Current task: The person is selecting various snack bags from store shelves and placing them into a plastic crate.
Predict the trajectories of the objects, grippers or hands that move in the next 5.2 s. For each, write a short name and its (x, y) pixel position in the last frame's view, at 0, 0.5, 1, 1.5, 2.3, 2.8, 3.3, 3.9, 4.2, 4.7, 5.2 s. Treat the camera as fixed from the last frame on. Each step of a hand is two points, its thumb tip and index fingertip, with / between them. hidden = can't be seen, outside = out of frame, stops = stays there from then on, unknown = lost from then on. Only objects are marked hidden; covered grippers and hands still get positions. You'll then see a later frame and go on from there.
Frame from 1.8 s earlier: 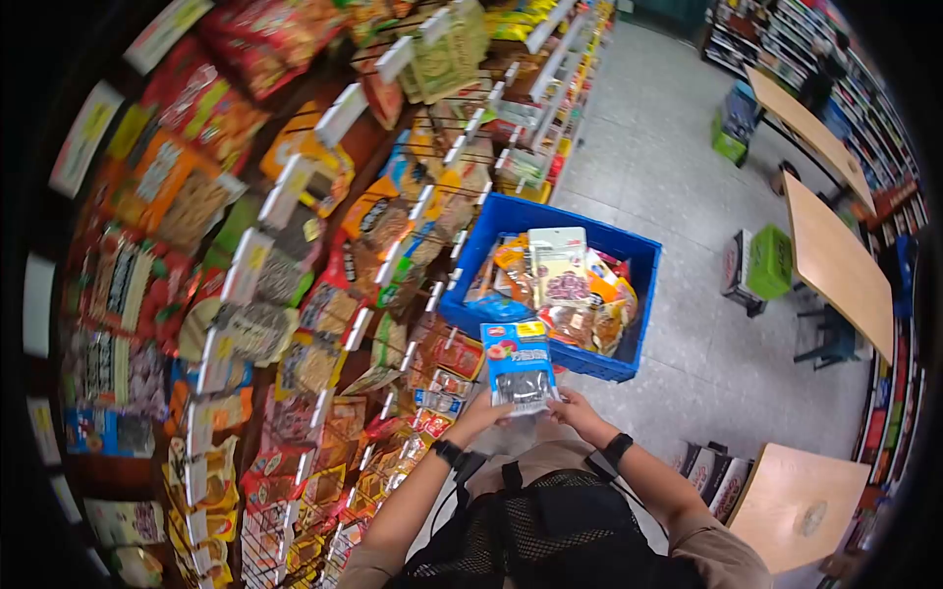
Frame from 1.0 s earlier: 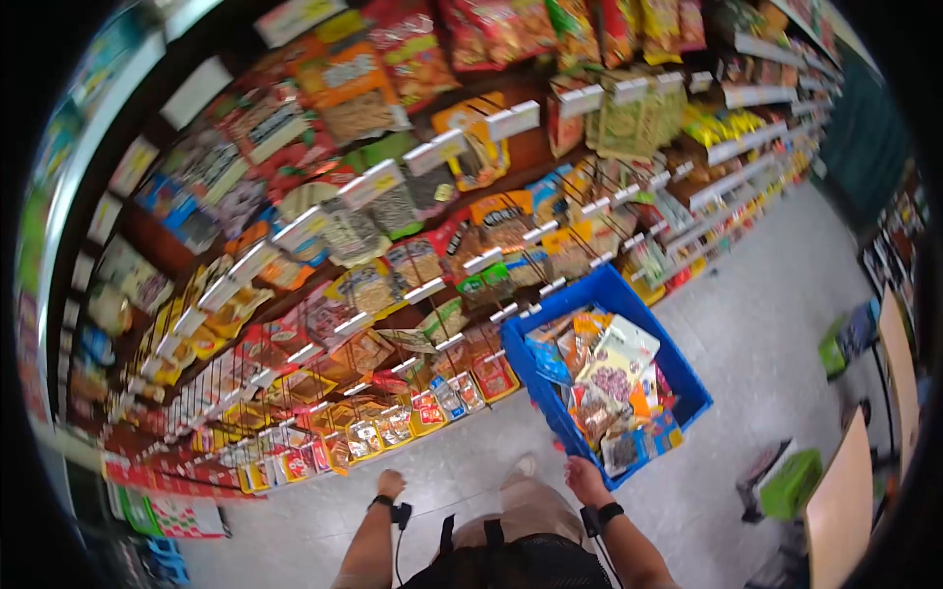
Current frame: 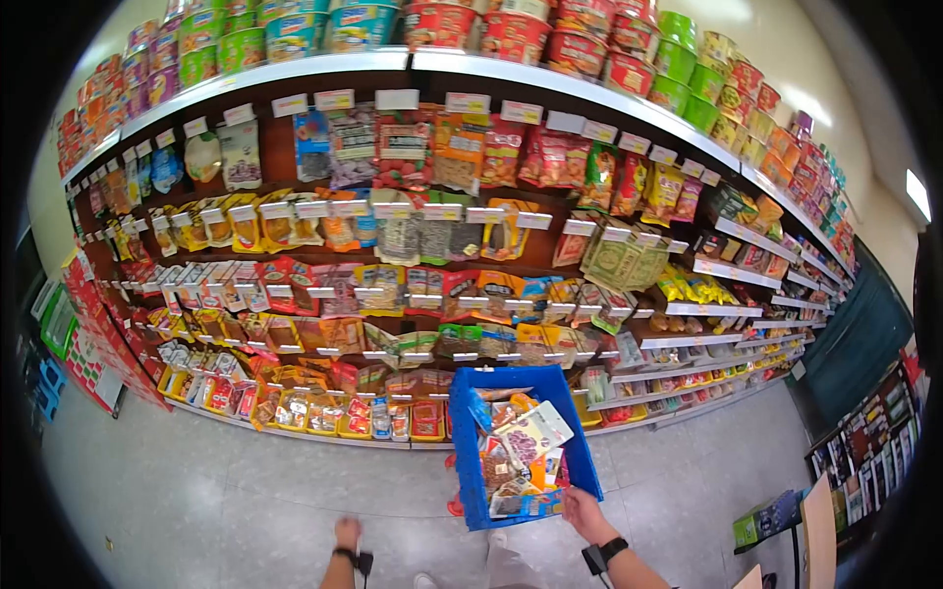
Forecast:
small red snack bag: (550, 156) (550, 156) (565, 155) (570, 253) (550, 482) stops
long yellow snack pack: hidden hidden hidden hidden hidden hidden hidden hidden (726, 276) (730, 284) (652, 347)
left hand: (355, 507)/(359, 511) (543, 214)/(533, 208) (590, 166)/(580, 168) (597, 277)/(595, 278) (540, 454)/(537, 459) (648, 435)/(646, 437) (677, 378)/(676, 377) (688, 298)/(687, 296) (718, 282)/(717, 277) (734, 295)/(723, 287) (649, 382)/(642, 380)
right hand: (570, 491)/(565, 495) (613, 255)/(603, 252) (609, 176)/(595, 169) (623, 289)/(615, 281) (600, 471)/(594, 474) (703, 438)/(698, 440) (717, 395)/(712, 397) (718, 304)/(718, 302) (723, 276)/(729, 268) (728, 302)/(730, 299) (676, 376)/(673, 371)

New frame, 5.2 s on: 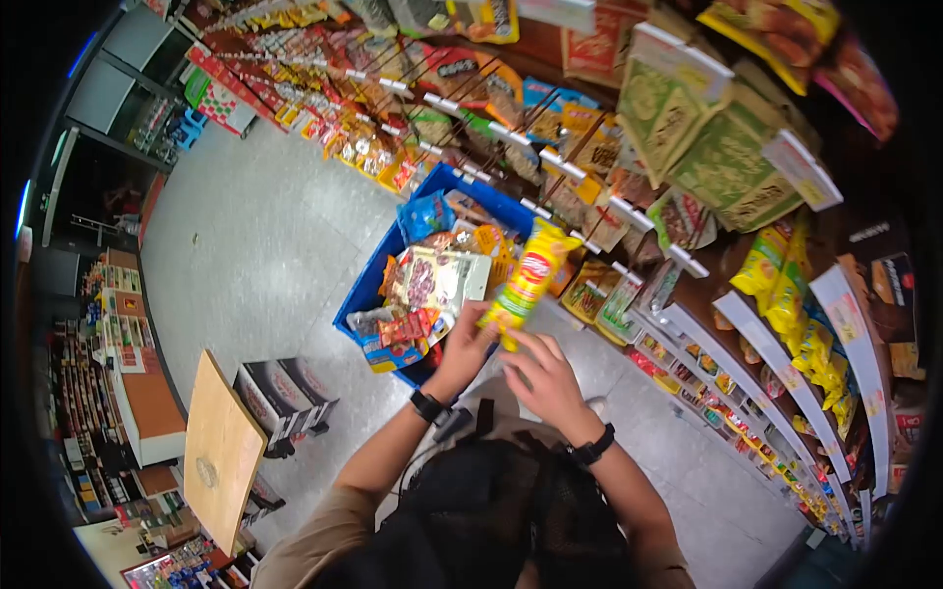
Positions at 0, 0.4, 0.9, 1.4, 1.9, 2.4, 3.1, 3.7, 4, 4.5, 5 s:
long yellow snack pack: (528, 281) (454, 349) (495, 369) hidden hidden hidden hidden hidden hidden hidden hidden
left hand: (498, 329)/(495, 315) (429, 363)/(426, 352) (562, 323)/(558, 317) (768, 470)/(768, 463) (790, 498)/(789, 491) (822, 501)/(820, 497) (848, 511)/(847, 508) (843, 547)/(843, 545) unknown
right hand: (519, 371)/(515, 356) (556, 369)/(558, 364) (654, 452)/(654, 449) (711, 529)/(711, 525) (731, 546)/(731, 544) (796, 527)/(795, 523) (824, 535)/(824, 532) (815, 571)/(814, 569) (812, 577)/(812, 574) unknown

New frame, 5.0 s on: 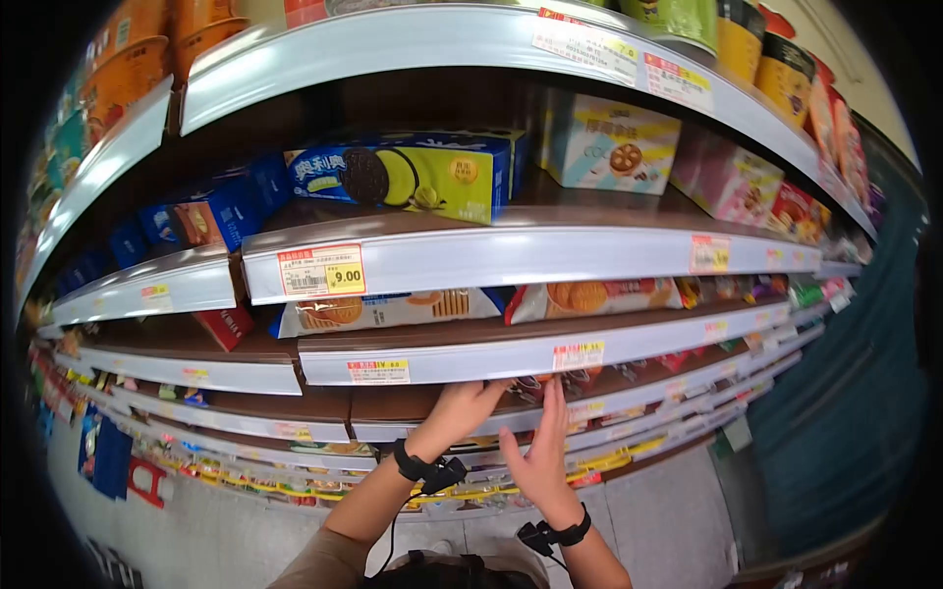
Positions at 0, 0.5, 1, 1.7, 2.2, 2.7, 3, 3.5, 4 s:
orange and black NBA biscuit box: (525, 389) (417, 469) outside outside hidden hidden hidden (70, 471) (79, 460)
left hand: (507, 379)/(505, 365) (401, 482)/(397, 468) outside outside unknown
right hand: (509, 433)/(552, 385) (468, 520)/(469, 478) outside outside unknown

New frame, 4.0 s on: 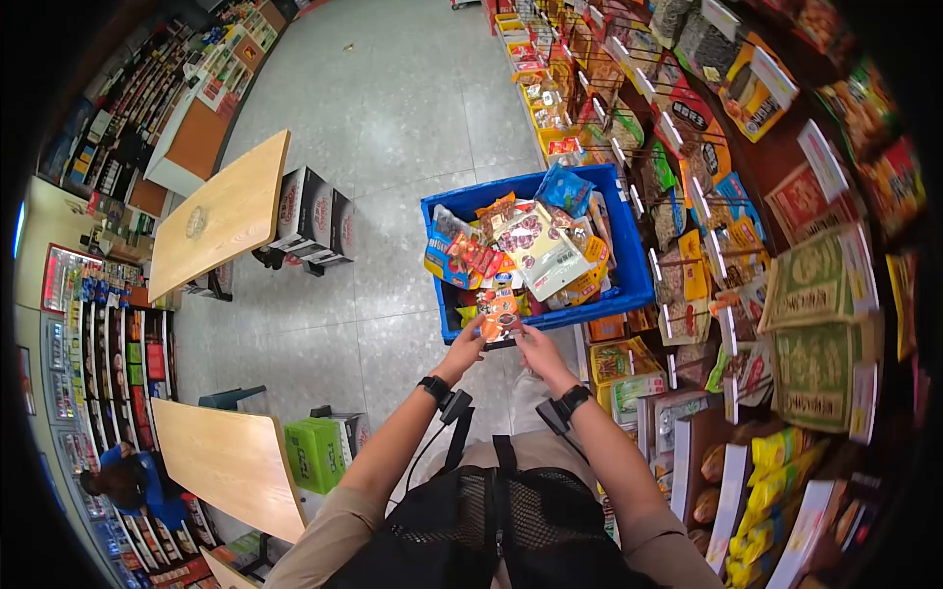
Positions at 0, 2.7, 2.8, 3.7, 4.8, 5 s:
left hand: (487, 339)/(481, 318) outside outside unknown
right hand: (515, 340)/(518, 327) outside outside unknown

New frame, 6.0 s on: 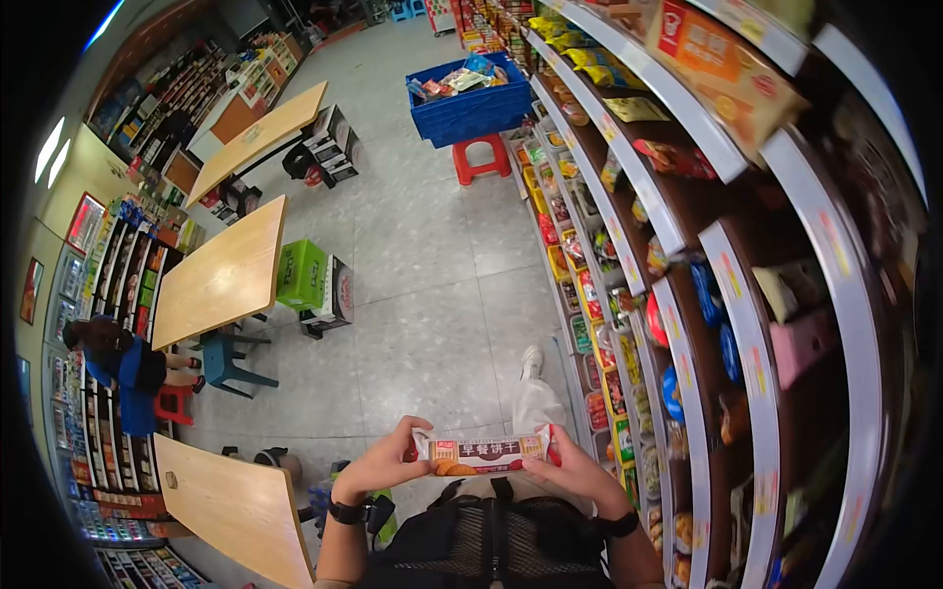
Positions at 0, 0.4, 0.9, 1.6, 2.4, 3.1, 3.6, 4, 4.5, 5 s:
white biscuit pack with red ends: (486, 451) (490, 247) (493, 178) (448, 102) (460, 93) stops
left hand: (431, 472)/(427, 436) (446, 230)/(451, 226) (450, 143)/(453, 143) (423, 79)/(421, 84) (449, 82)/(451, 80) (563, 166)/(560, 171) (587, 261)/(582, 261) (674, 470)/(671, 473) outside unknown
right hand: (527, 468)/(532, 444) (532, 217)/(539, 209) (507, 137)/(521, 137) (453, 78)/(461, 81) (495, 117)/(498, 119) (425, 308)/(421, 309) (495, 374)/(497, 373) (614, 525)/(617, 521) outside unknown

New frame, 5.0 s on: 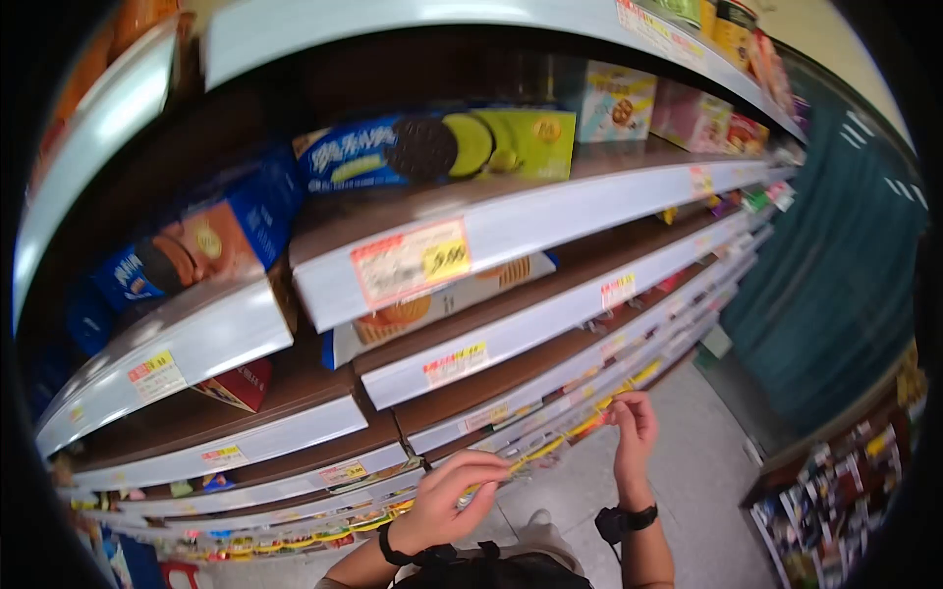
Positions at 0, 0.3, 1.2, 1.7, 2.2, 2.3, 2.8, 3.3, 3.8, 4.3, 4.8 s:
white biscuit pack with blue ends: (439, 305) (438, 312) outside outside hidden hidden hidden hidden hidden hidden hidden
left hand: (486, 478)/(491, 463) (398, 410)/(313, 371) outside unknown
right hand: (615, 407)/(610, 403) (589, 311)/(599, 257) outside outside unknown

